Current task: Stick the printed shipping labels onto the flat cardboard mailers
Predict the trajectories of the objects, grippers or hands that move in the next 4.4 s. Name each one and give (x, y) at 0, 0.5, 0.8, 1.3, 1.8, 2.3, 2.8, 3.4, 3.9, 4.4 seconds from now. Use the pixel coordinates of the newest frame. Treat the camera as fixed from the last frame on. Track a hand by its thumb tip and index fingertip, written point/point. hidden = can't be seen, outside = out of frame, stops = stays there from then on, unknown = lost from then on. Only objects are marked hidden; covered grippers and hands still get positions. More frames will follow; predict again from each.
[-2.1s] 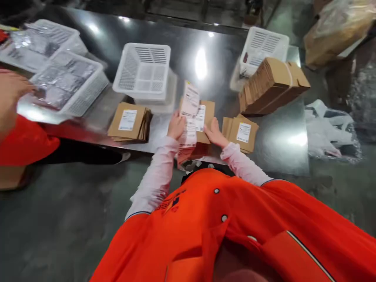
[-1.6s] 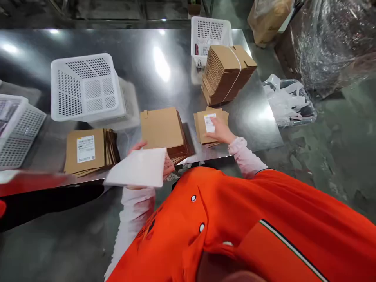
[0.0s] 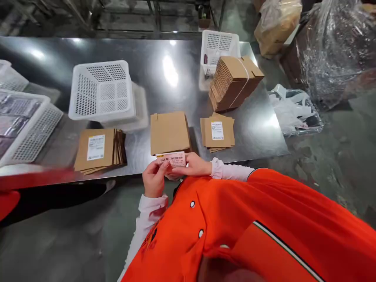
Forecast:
strip of shipping labels: (172, 161) (174, 157) (180, 160) (174, 154) (165, 173) (164, 148) (138, 125) (176, 157) (177, 160) (179, 166)
flat cardboard mailer: (169, 132) (169, 132) (169, 132) (169, 132) (169, 132) (170, 134) (193, 131) (220, 128) stops
white shipping label: hidden hidden (176, 137) (171, 128) (169, 132) (170, 134) (194, 131) (221, 128) stops
left hand: (168, 160)/(167, 161) (173, 151)/(169, 156) (184, 172)/(183, 168) (172, 161)/(173, 156) (164, 194)/(165, 186) (154, 136)/(153, 137) (157, 147)/(149, 141) (173, 156)/(171, 154) (182, 156)/(177, 155) (184, 177)/(183, 172)
right hand: (172, 172)/(168, 164) (171, 147)/(172, 145) (171, 127)/(174, 127) (166, 118)/(170, 116) (158, 134)/(158, 120) (177, 138)/(179, 128) unknown

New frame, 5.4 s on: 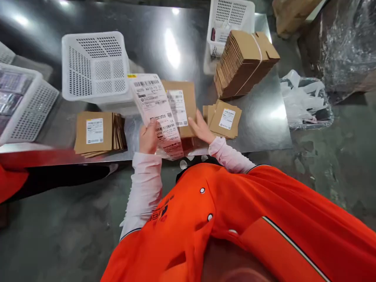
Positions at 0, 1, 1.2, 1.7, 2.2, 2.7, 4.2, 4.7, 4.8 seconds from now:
strip of shipping labels: (157, 116) (181, 151) (177, 151) (161, 158) (156, 118) (187, 137) (135, 137) (163, 134) (156, 136)
flat cardboard mailer: (177, 108) (218, 117) (218, 117) (218, 117) (218, 117) hidden hidden hidden hidden
flat cardboard mailer: hidden (169, 119) (169, 119) (169, 119) (176, 114) (217, 119) stops
flat cardboard mailer: hidden hidden hidden hidden hidden (170, 120) (170, 120) (179, 109) (198, 106)
white shipping label: (177, 108) (218, 117) (218, 117) (218, 117) (218, 117) hidden hidden hidden hidden
white shipping label: hidden hidden (175, 123) (172, 117) (175, 113) (215, 119) (215, 119) (215, 119) hidden
white shipping label: hidden hidden hidden hidden hidden hidden (171, 122) (183, 109) (201, 105)
left hand: (155, 116)/(157, 117) (178, 143)/(175, 148) (181, 152)/(180, 147) (163, 169)/(166, 165) (158, 114)/(159, 116) (186, 148)/(183, 144) (149, 151)/(150, 143) (153, 122)/(157, 120) (149, 126)/(158, 124)
right hand: (189, 116)/(194, 109) (175, 139)/(178, 140) (167, 111)/(171, 110) (158, 130)/(159, 113) (184, 121)/(191, 113) (190, 145)/(186, 130) (165, 135)/(161, 122) (194, 120)/(199, 109) (212, 115)/(215, 105)

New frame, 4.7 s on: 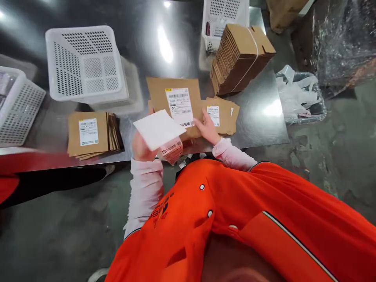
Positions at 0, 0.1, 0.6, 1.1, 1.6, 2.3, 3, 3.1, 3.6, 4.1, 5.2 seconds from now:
strip of shipping labels: (161, 133) (154, 135) (180, 137) (177, 146) (176, 144) (160, 126) (182, 140) (188, 137) (180, 143) (178, 144) (144, 114)
flat cardboard mailer: (176, 107) (196, 103) (213, 117) (213, 117) (213, 117) (213, 117) hidden hidden hidden hidden hidden
flat cardboard mailer: hidden (168, 119) (168, 119) (168, 119) (168, 119) (172, 118) (218, 116) (218, 116) (218, 116) (218, 116) hidden
flat cardboard mailer: hidden hidden hidden hidden hidden hidden (169, 119) (169, 119) (169, 119) (169, 119) (210, 108)
white shipping label: (180, 107) (198, 102) (212, 118) (212, 118) (212, 118) (212, 118) hidden hidden hidden hidden hidden
white shipping label: hidden hidden hidden hidden (172, 115) (169, 116) (217, 116) (217, 116) (217, 116) (217, 116) hidden
white shipping label: hidden hidden hidden hidden hidden hidden hidden hidden hidden (174, 115) (211, 105)
left hand: (150, 121)/(154, 119) (146, 125)/(155, 123) (181, 145)/(172, 137) (171, 139)/(169, 151) (180, 154)/(180, 149) (154, 120)/(152, 122) unknown
right hand: (192, 118)/(196, 107) (210, 113)/(212, 102) (179, 146)/(175, 141) (171, 139)/(174, 137) (165, 104)/(169, 101) (175, 127)/(174, 116) (189, 148)/(187, 123) (182, 143)/(177, 131) (175, 139)/(178, 138) (167, 103)/(171, 100) (215, 114)/(222, 105)

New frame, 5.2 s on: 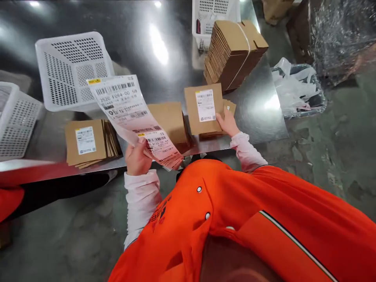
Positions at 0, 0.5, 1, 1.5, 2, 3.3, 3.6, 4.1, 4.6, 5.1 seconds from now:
strip of shipping labels: (134, 121) (169, 150) (172, 149) (167, 161) (154, 129) (171, 153) (167, 153) (134, 150) (141, 121) (174, 141)
flat cardboard mailer: (204, 108) (209, 116) (209, 116) (209, 116) (209, 116) hidden hidden hidden hidden hidden
flat cardboard mailer: (168, 122) (168, 122) (168, 122) (168, 122) (172, 127) (214, 113) (214, 113) (214, 113) (214, 113) hidden
flat cardboard mailer: hidden hidden hidden hidden hidden (161, 127) (161, 127) (161, 127) (172, 118) (213, 114)
white shipping label: (206, 105) (208, 114) (208, 114) (208, 114) (208, 114) hidden hidden hidden hidden hidden
white shipping label: hidden hidden hidden (168, 126) (171, 129) (214, 112) (214, 112) (214, 112) (214, 112) hidden
white shipping label: hidden hidden hidden hidden hidden hidden (170, 123) (166, 128) (174, 118) (212, 113)
left hand: (149, 137)/(147, 132) (163, 146)/(162, 144) (175, 150)/(174, 147) (167, 171)/(170, 168) (153, 129)/(151, 128) (167, 143)/(166, 150) (168, 157)/(170, 152) (146, 169)/(150, 161) (141, 125)/(147, 125) (171, 149)/(170, 144)
right hand: (210, 114)/(216, 104) (166, 157)/(166, 143) (161, 127)/(167, 128) (154, 120)/(157, 104) (174, 135)/(176, 119) (166, 143)/(170, 144) (164, 112)/(168, 111) (153, 137)/(153, 121) (182, 125)/(185, 117) (170, 146)/(168, 137)

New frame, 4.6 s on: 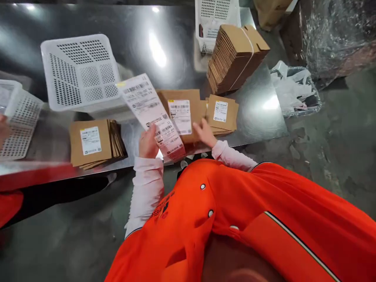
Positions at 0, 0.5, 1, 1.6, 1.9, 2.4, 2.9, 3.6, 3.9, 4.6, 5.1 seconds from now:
strip of shipping labels: (153, 118) (185, 137) (182, 150) (172, 162) (134, 142) (168, 119) (172, 131) (177, 151) (177, 153) (156, 126) (157, 116)
flat cardboard mailer: (180, 116) (218, 113) (218, 113) (218, 113) (218, 113) (218, 113) hidden hidden hidden hidden hidden
flat cardboard mailer: hidden (171, 125) (171, 125) (171, 125) (171, 125) (187, 118) (223, 112) (223, 112) (223, 112) (223, 112) hidden
flat cardboard mailer: hidden hidden hidden hidden hidden hidden (179, 122) (179, 122) (179, 122) (179, 127) (211, 109)
white shipping label: (180, 117) (217, 112) (217, 112) (217, 112) (217, 112) (217, 112) hidden hidden hidden hidden hidden
white shipping label: hidden hidden hidden (174, 129) (174, 130) (187, 121) (223, 112) (223, 112) (223, 112) (223, 112) hidden
white shipping label: hidden hidden hidden hidden hidden hidden hidden hidden (176, 121) (175, 129) (213, 107)
left hand: (154, 122)/(157, 122) (183, 145)/(180, 140) (180, 142)/(175, 147) (173, 174)/(173, 171) (134, 154)/(136, 150) (165, 124)/(166, 123) (173, 149)/(169, 138) (179, 147)/(174, 149) (180, 158)/(179, 153) (157, 126)/(156, 129) (165, 127)/(162, 123)
right hand: (191, 123)/(192, 116) (182, 141)/(178, 134) (177, 136)/(179, 136) (162, 123)/(165, 107) (165, 143)/(159, 133) (191, 126)/(197, 114) (196, 137)/(196, 126) (174, 137)/(178, 137) (172, 110)/(177, 109) (178, 138)/(175, 129) (220, 106)/(221, 105)

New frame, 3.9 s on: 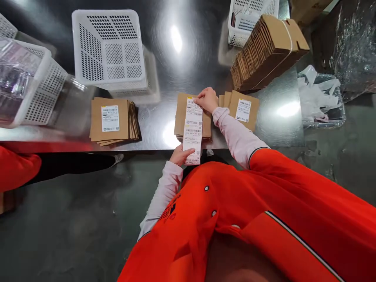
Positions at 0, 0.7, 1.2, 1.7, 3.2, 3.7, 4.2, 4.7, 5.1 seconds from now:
strip of shipping labels: (192, 144) (177, 113) (186, 103) (198, 137) (191, 114) (195, 126) (196, 144) (194, 146) (192, 140)
flat cardboard mailer: (193, 115) (194, 119) (232, 105) (241, 111) (241, 111) hidden hidden hidden hidden
flat cardboard mailer: hidden hidden (198, 113) (198, 113) (196, 116) (241, 110) stops
white shipping label: (194, 112) (193, 120) (236, 103) (241, 111) (241, 111) hidden hidden hidden hidden
white shipping label: hidden hidden hidden hidden (196, 117) (241, 108) stops
left hand: (197, 149)/(194, 145) (178, 114)/(176, 117) (193, 116)/(188, 111) (195, 134)/(190, 133) (187, 112)/(183, 110) (199, 132)/(194, 126) (192, 139)/(189, 139) (200, 150)/(196, 146) (196, 147)/(195, 143)
right hand: (193, 100)/(198, 100) (196, 130)/(193, 120) (245, 103)/(244, 102) (196, 139)/(195, 131) (202, 125)/(210, 118) (231, 123)/(237, 113) (195, 141)/(194, 137) (194, 130)/(196, 131) (194, 102)/(197, 103)

